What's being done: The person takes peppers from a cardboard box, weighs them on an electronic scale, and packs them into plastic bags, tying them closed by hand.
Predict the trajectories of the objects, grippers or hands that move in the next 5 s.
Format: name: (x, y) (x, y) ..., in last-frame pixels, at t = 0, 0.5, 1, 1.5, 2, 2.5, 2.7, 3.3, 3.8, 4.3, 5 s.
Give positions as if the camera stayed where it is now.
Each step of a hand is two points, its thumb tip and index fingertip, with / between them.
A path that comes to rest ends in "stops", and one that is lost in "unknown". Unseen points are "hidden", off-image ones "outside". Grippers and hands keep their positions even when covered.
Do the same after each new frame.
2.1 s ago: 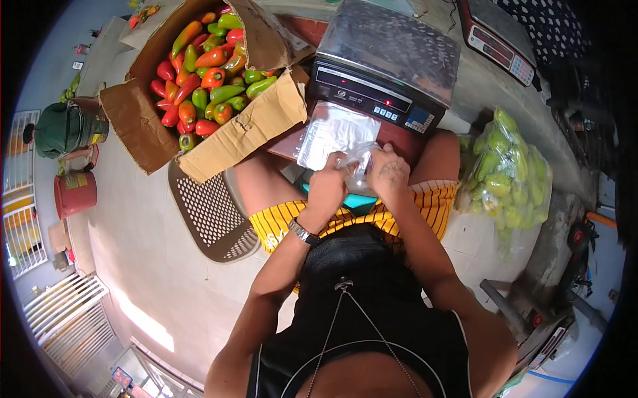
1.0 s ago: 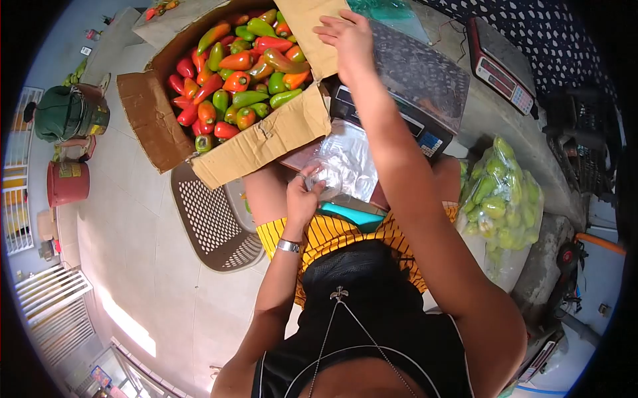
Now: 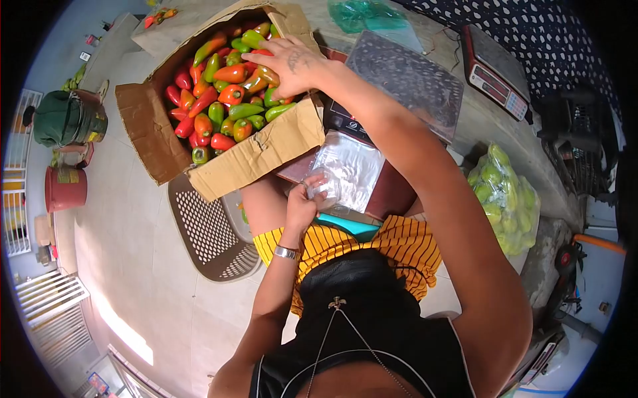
clear plastic bag: (322, 187) (328, 191) (326, 193) (327, 191) (326, 192) (328, 193) stops
short red pepper: (262, 55) (262, 57) (281, 54) (417, 70) (413, 71) (429, 77) stops
curved orange-olive pepper: (275, 79) (276, 79) (276, 79) (406, 81) (400, 83) (402, 90) stops
large green and orange pepper: (255, 82) (255, 82) (255, 82) (255, 82) (255, 82) (253, 86) (252, 88) (451, 108) (456, 111) (455, 113) (441, 108)
right hand: (273, 93)/(244, 55) (270, 96)/(252, 64) (270, 93)/(268, 65) (394, 87)/(407, 67) (391, 89)/(404, 66) (258, 99)/(250, 75) (259, 97)/(251, 75) (447, 113)/(459, 109) (450, 121)/(465, 115) (446, 122)/(463, 120) (429, 117)/(447, 115)

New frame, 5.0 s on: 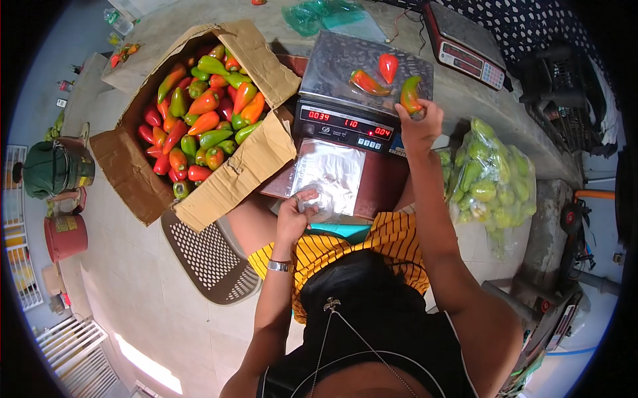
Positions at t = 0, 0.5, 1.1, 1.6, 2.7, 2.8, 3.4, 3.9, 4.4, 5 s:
clear plastic bag: (316, 204) (315, 205) (312, 218) stops
large green and orange pepper: (411, 96) (430, 97) (306, 193) (308, 193) (311, 194) (311, 193) (312, 194) (311, 188) (314, 188) (316, 195)
left hand: (315, 207)/(315, 193) (316, 206)/(315, 193) (300, 190)/(303, 203) (304, 194)/(310, 200) (309, 195)/(314, 198) (309, 195)/(314, 198) (310, 196)/(316, 200) (308, 193)/(312, 197) (307, 192)/(314, 197) (313, 197)/(316, 198)
right hand: (399, 107)/(418, 101) (415, 105)/(437, 105) (340, 153)/(348, 140) (362, 86)/(368, 75) (365, 86)/(373, 71) (366, 88)/(375, 74) (369, 94)/(383, 81) (310, 216)/(321, 194) (314, 205)/(327, 191) (366, 115)/(375, 110)

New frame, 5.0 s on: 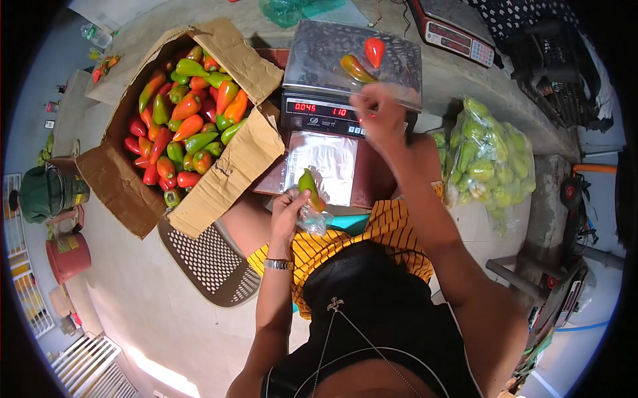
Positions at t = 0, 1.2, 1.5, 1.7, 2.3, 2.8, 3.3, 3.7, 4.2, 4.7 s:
short red pepper: (374, 52) (351, 205) (363, 185) (373, 169) (406, 110) hidden hidden hidden hidden hidden
curved orange-olive pepper: (356, 70) (356, 70) (356, 70) (356, 70) (400, 70) (357, 170) (350, 163) stops
right hand: (354, 103)/(363, 96) (341, 215)/(345, 209) (349, 165)/(355, 162) (358, 101)/(370, 92) (394, 83)/(391, 84) (355, 182)/(360, 177) (349, 175)/(359, 159) (374, 157)/(389, 132) (374, 155)/(390, 129) (378, 156)/(392, 135)

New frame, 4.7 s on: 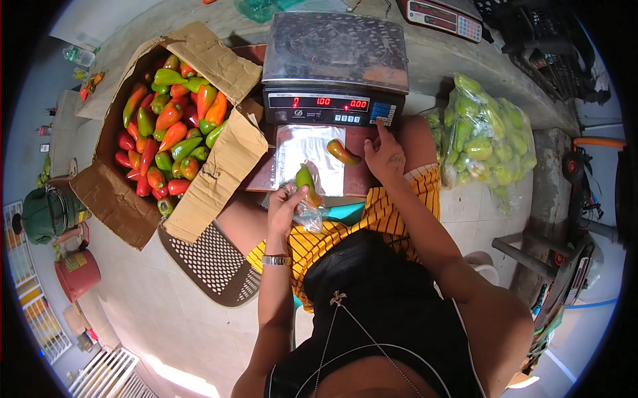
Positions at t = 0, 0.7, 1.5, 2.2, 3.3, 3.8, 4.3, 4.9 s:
clear plastic bag: (308, 215) (308, 216) (309, 215) (308, 215) (308, 214) (308, 213) (312, 206) (309, 198)
short red pepper: hidden hidden (346, 153) (325, 180) (332, 48) stops
curved orange-olive pepper: (342, 152) (342, 152) (333, 148) (324, 158) (341, 32) (350, 38) stops
large green and orange pepper: (307, 185) (307, 186) (307, 185) (306, 185) (307, 185) (305, 182) (306, 175) (397, 80)
right hand: (368, 143)/(380, 120) (366, 138)/(376, 117) (341, 164)/(347, 142) (326, 191)/(318, 167) (326, 64)/(331, 33) (327, 135)/(333, 120) (306, 186)/(308, 174) (377, 79)/(383, 75)

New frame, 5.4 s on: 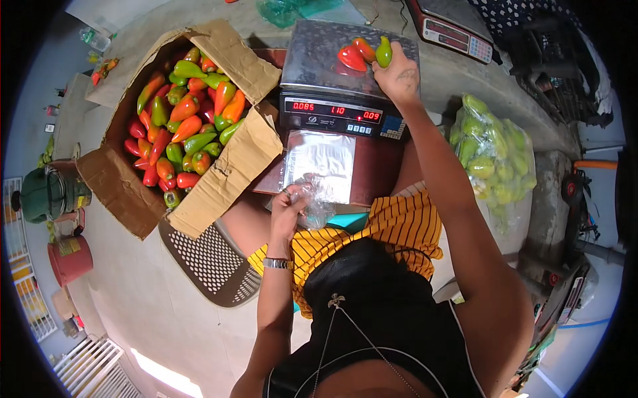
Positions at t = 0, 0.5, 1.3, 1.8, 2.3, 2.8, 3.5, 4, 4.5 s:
curved orange-olive pepper: (365, 50) (420, 50) (391, 50) (372, 56) (377, 59) stops
large green and orange pepper: (384, 54) (445, 70) (420, 60) (405, 74) (429, 82) (405, 66) (391, 62) stops
small orange-red pepper with green top: (224, 96) (224, 96) (224, 96) (224, 96) (224, 96) (224, 96) (224, 96) (223, 99) (269, 67)
right hand: (373, 63)/(388, 51) (423, 66)/(441, 67) (399, 62)/(414, 58) (385, 62)/(394, 64) (429, 68)/(428, 70) (398, 66)/(407, 61) (386, 57)/(393, 54) (236, 96)/(216, 83) (272, 82)/(275, 59)

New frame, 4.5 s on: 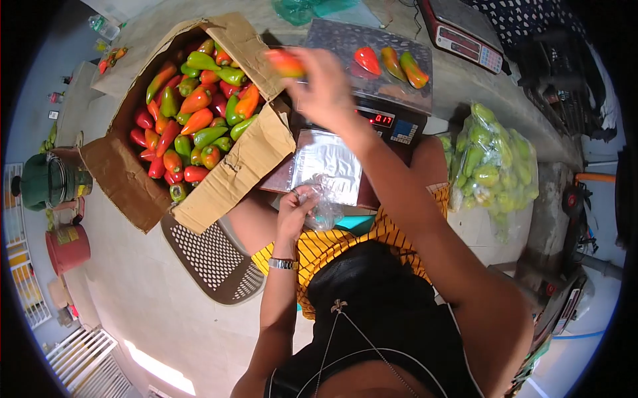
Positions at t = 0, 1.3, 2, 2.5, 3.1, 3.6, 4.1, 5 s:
clear plastic bag: (321, 204) (326, 203) (323, 207) (330, 165) (343, 176) (349, 179) (344, 170) (335, 167)
curved orange-olive pepper: (392, 63) (392, 63) (392, 60) (419, 73) (360, 185) (365, 170) (373, 166) (344, 168)
large green and orange pepper: (414, 70) (414, 70) (433, 93) (445, 110) (379, 201) (364, 182) (348, 162) (325, 158)
small orange-red pepper with green top: (286, 64) (376, 84) stops
left hand: (317, 199)/(318, 191) (321, 198)/(322, 190) (316, 208)/(322, 191) (333, 176)/(315, 149) (347, 191)/(351, 159) (345, 190)/(361, 153) (347, 193)/(361, 154) (324, 176)/(324, 141)
right hand: (290, 80)/(294, 56) (432, 150)/(439, 143) (386, 70)/(399, 54) (430, 86)/(419, 85) (358, 168)/(349, 173) (355, 176)/(354, 171) (359, 168)/(359, 160) (377, 111)/(373, 72)

